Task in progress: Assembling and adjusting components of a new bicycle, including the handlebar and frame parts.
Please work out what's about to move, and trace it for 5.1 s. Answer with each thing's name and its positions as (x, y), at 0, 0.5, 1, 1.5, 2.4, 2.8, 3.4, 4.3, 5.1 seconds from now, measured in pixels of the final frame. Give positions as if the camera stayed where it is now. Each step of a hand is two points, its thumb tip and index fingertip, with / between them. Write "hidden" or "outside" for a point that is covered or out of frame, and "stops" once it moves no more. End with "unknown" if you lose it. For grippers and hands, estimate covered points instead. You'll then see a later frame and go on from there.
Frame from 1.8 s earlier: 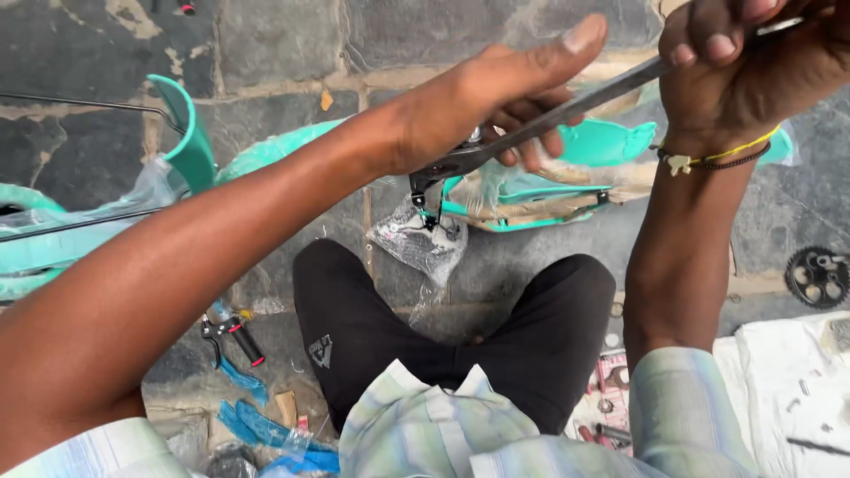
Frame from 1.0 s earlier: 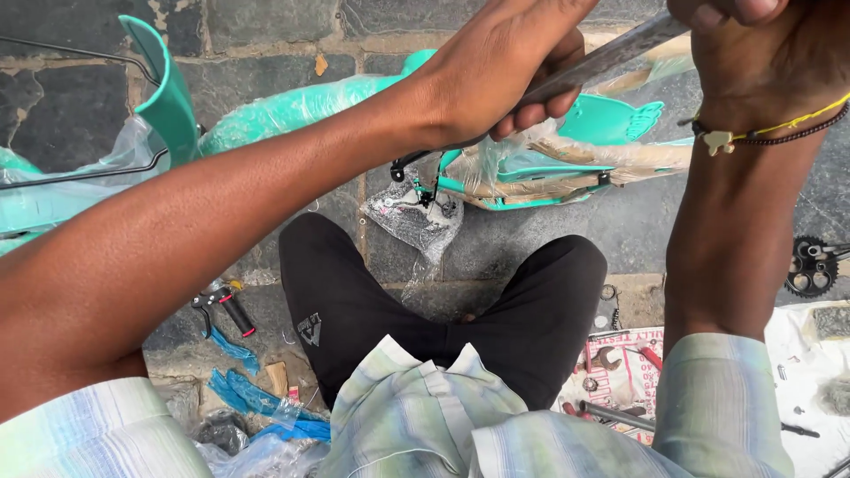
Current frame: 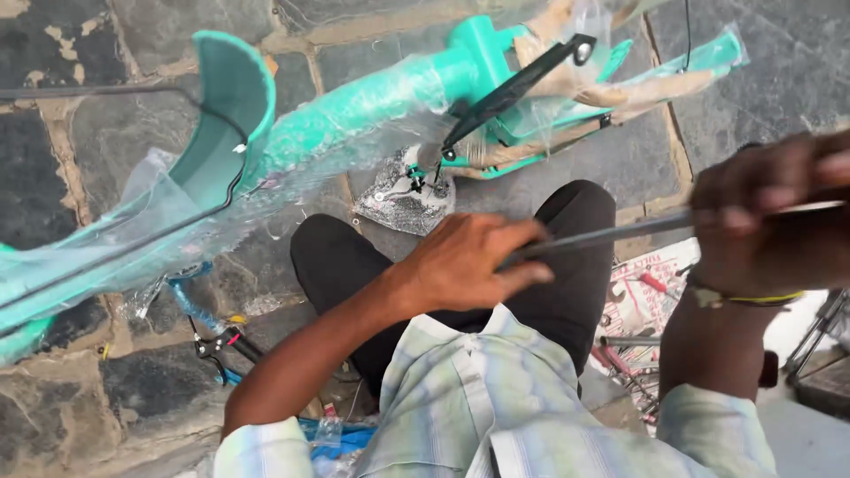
large flat steel wrench: (624, 231) (471, 305) (375, 160) (356, 171) (366, 188) (369, 191) (360, 179) (542, 117) (511, 182)
black diamond-shaped metal bracket: (515, 90) (515, 90) (515, 90) (515, 90) (515, 90) (515, 90) (515, 90) (399, 111) (397, 120)
left hand: (545, 279)/(535, 251) (448, 262)/(449, 250) (345, 182)/(358, 184) (321, 176)/(333, 212) (339, 186)/(341, 224) (344, 191)/(357, 203) (339, 173)/(344, 186) (381, 161)/(381, 168) (386, 168)/(387, 177)
right hand: outside/(802, 198) (482, 354)/(472, 366) (389, 193)/(375, 207) (372, 188)/(340, 207) (389, 200)/(356, 217) (392, 204)/(358, 222) (359, 209)/(352, 212) (518, 135)/(577, 60) (499, 206)/(520, 126)

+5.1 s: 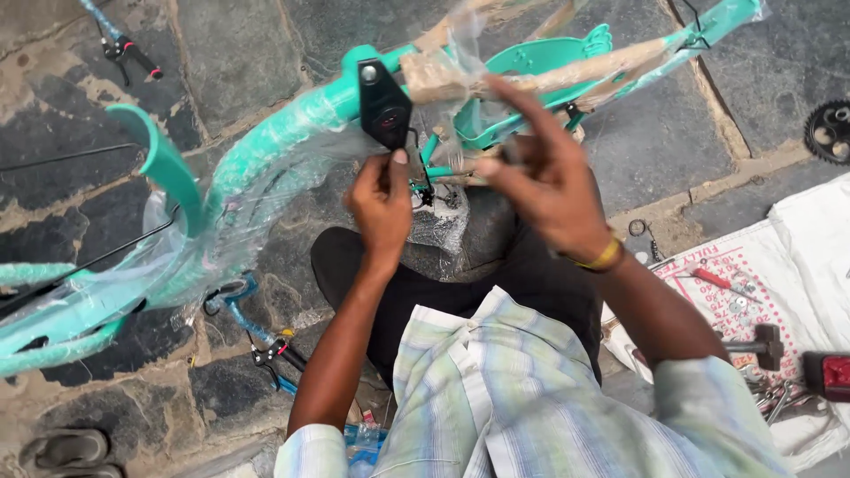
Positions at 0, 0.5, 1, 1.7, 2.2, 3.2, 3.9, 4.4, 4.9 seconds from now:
large flat steel wrench: (511, 149) (569, 308) (572, 300) hidden hidden hidden hidden hidden hidden
pink-handled pliers: (660, 253) (660, 253) (645, 242) (478, 190) (448, 193) (474, 198) (463, 194) (483, 180) (482, 181)
black diamond-shaped metal bracket: (384, 109) hidden hidden (454, 127) (421, 150) (403, 153) (384, 158) (385, 159) (389, 141)
silver slotted bolt: (369, 73) (369, 73) (369, 73) (369, 73) (369, 73) (439, 92) (433, 81) (430, 87) (426, 87)
right hand: (488, 172)/(498, 90) (571, 319)/(580, 307) (602, 268)/(617, 271) (554, 297)/(437, 209) (517, 294)/(420, 219) (527, 278)/(497, 236) (518, 282)/(514, 255) (547, 289)/(523, 262) (546, 294)/(495, 232)

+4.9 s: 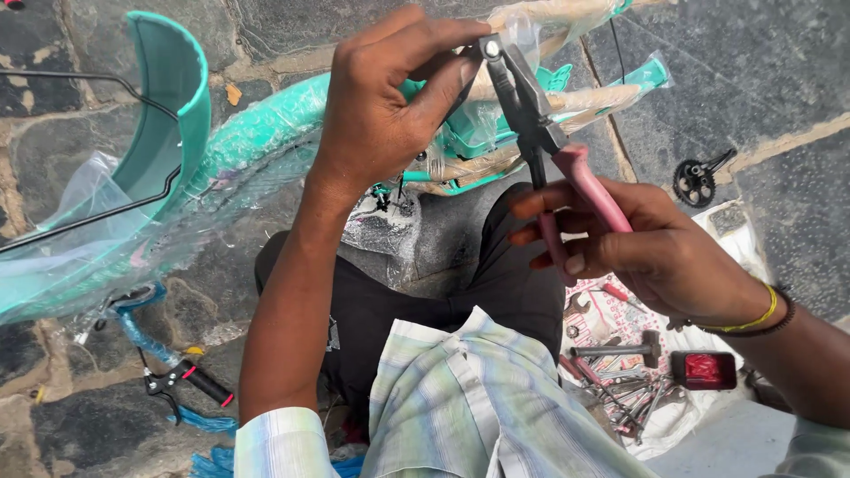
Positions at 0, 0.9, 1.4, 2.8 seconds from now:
pink-handled pliers: (547, 149) (464, 200) (495, 209) (433, 165)
black diamond-shaped metal bracket: (458, 96) (460, 69) (451, 70) (456, 98)
silver slotted bolt: (491, 49) (489, 35) (489, 35) (450, 51)
left hand: (464, 61)/(477, 33) (455, 54)/(470, 22) (418, 85)/(454, 41) (408, 49)/(411, 46)
right hand: (587, 267)/(528, 209) (479, 254)/(461, 241) (508, 266)/(483, 242) (449, 257)/(427, 237)

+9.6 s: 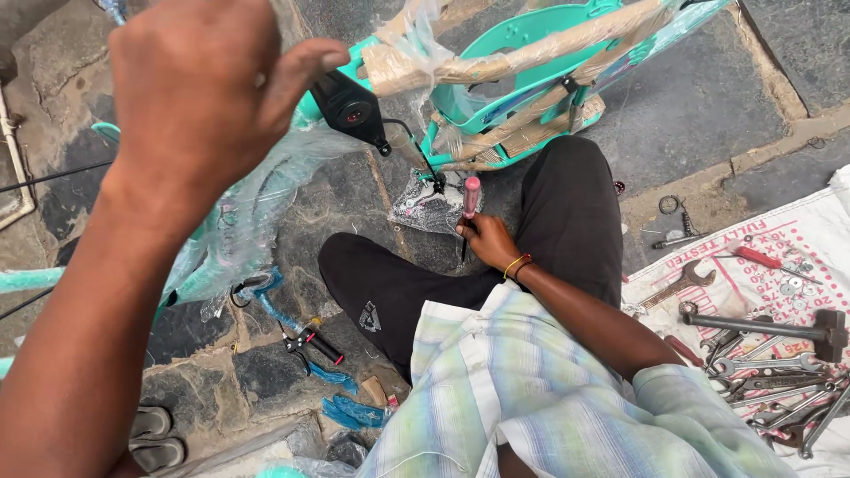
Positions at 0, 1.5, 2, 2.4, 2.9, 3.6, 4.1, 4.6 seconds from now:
long pink-handled screwdriver: (469, 214) (464, 211) (470, 216) (471, 215) (471, 215) (466, 219) (611, 205) (751, 212)
black diamond-shaped metal bracket: (347, 106) (345, 95) (357, 95) (362, 91) (361, 91) (362, 91) (351, 89) (351, 89)
left hand: (312, 72)/(263, 61) (267, 78)/(270, 99) (384, 150)/(393, 147) (382, 144)/(398, 140) (385, 148)/(395, 142) (388, 142)/(398, 154) (373, 163)/(379, 149) (337, 217)/(338, 220)
right hand: (458, 228)/(462, 227) (453, 228)/(457, 226) (462, 232)/(467, 231) (462, 230)/(467, 228) (463, 229)/(467, 228) (457, 233)/(464, 232) (569, 200)/(563, 187) (725, 239)/(731, 242)

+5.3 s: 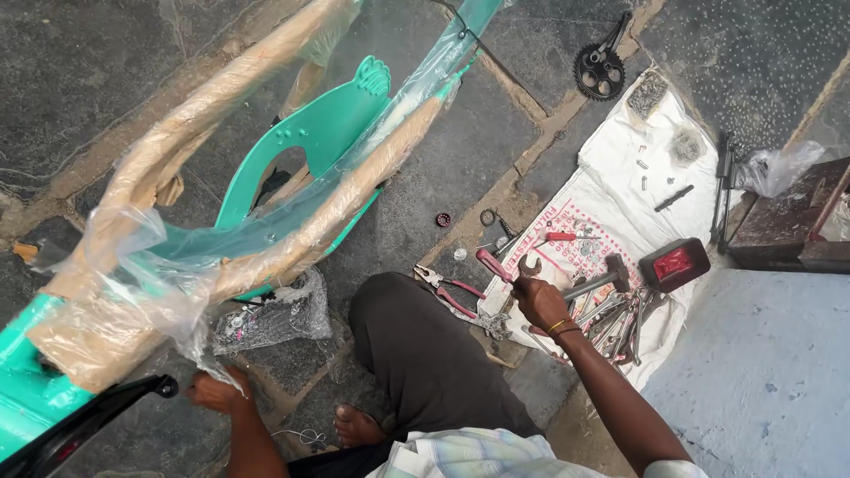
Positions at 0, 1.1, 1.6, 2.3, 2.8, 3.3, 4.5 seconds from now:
long pink-handled screwdriver: (507, 276) (508, 216) (500, 236) stops
black axle spindle: (673, 198) (673, 198) (673, 198) (638, 160) (584, 185) (384, 354) outside
red-greased ball bearing ring: (442, 219) (442, 219) (442, 219) (442, 219) (442, 219) hidden (401, 343)
left hand: (229, 368)/(210, 377) (184, 386)/(185, 384) (197, 392)/(183, 395) (170, 441)/(151, 457) (401, 222)/(387, 206) (297, 358)/(333, 338) (380, 408)/(361, 384)
right hand: (514, 292)/(517, 288) (516, 236)/(517, 229) (585, 209)/(609, 201) (612, 187)/(613, 191) (505, 242)/(497, 229) (413, 239)/(408, 226) (423, 320)/(398, 316)

